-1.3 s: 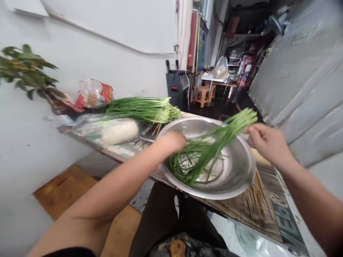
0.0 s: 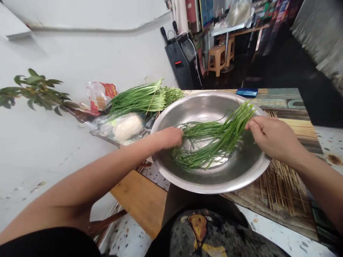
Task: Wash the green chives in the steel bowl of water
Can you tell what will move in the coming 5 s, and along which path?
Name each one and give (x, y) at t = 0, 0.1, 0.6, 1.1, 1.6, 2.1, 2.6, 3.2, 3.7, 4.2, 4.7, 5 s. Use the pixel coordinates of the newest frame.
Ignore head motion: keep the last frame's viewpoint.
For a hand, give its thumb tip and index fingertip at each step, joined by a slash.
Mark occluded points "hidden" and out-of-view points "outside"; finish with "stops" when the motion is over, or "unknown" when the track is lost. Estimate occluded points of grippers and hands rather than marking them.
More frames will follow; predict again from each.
bunch of green chives: (220, 141) (219, 143) (212, 146) stops
left hand: (178, 144)/(177, 148) (178, 144)/(177, 148) (195, 107)/(197, 108) (199, 42)/(199, 45) (222, 105)/(225, 102) (225, 105)/(226, 101) (226, 106)/(228, 101) stops

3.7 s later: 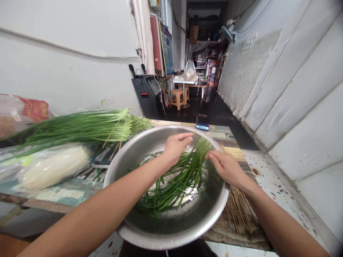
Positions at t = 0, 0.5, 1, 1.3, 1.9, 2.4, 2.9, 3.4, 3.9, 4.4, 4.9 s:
bunch of green chives: (183, 176) (184, 176) (183, 176) (182, 176) (183, 176) (184, 176) (190, 168) (188, 184) (184, 181) (183, 182) (180, 178)
left hand: (193, 138)/(194, 134) (193, 138)/(192, 135) (194, 138)/(193, 135) (193, 138)/(193, 134) (194, 139)/(193, 135) (198, 144)/(201, 140) (204, 179)/(202, 180) (177, 157)/(176, 150) (165, 159)/(164, 154) (176, 146)/(176, 143) (179, 142)/(180, 141)
right hand: (211, 155)/(207, 160) (210, 155)/(207, 161) (211, 155)/(206, 161) (210, 156)/(206, 161) (211, 155)/(207, 161) (213, 154)/(209, 159) (219, 150)/(217, 156) (217, 159)/(217, 164) (210, 153)/(214, 162) (208, 154)/(207, 157) (206, 150)/(206, 152)

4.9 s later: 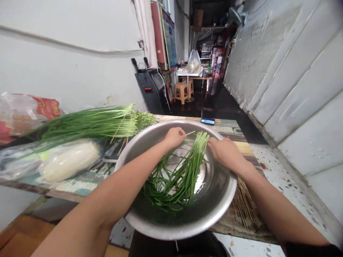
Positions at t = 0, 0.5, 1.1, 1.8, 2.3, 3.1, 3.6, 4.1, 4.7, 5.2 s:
left hand: (185, 137)/(185, 136) (191, 135)/(193, 130) (191, 131)/(192, 131) (191, 132)/(192, 130) (191, 132)/(192, 130) (193, 136)/(197, 133) (184, 141)/(185, 141) (191, 134)/(192, 133) (194, 133)/(193, 130) (194, 133)/(193, 130)

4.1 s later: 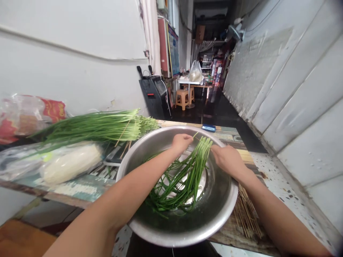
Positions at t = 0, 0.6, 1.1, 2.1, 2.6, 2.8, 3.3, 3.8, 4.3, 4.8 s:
left hand: (193, 140)/(193, 139) (196, 139)/(195, 136) (196, 139)/(195, 136) (198, 144)/(202, 140) (181, 147)/(182, 147) (180, 148)/(180, 149) (183, 143)/(185, 144) (195, 139)/(196, 137) stops

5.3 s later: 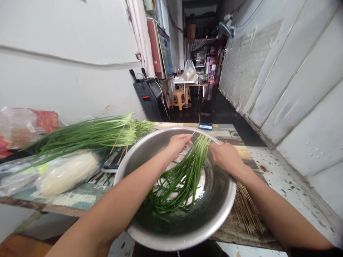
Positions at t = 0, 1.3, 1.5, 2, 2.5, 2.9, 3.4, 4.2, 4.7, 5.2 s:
left hand: (190, 138)/(192, 136) (196, 140)/(198, 139) (185, 139)/(186, 139) (178, 148)/(180, 149) (192, 139)/(192, 138) (193, 138)/(193, 138) (192, 138)/(192, 137) (192, 139)/(193, 136) (194, 140)/(197, 139) (177, 152)/(175, 153)

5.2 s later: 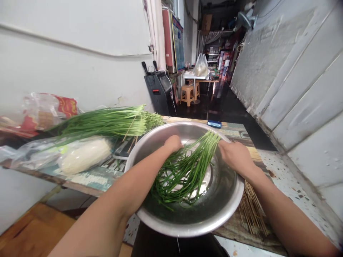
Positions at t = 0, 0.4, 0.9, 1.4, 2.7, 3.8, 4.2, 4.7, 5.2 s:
left hand: (184, 148)/(182, 148) (186, 142)/(185, 141) (185, 147)/(185, 145) (185, 142)/(182, 140) (187, 141)/(187, 141) (188, 136)/(191, 135) (193, 131)/(193, 128) (197, 132)/(197, 128) (198, 134)/(198, 131)

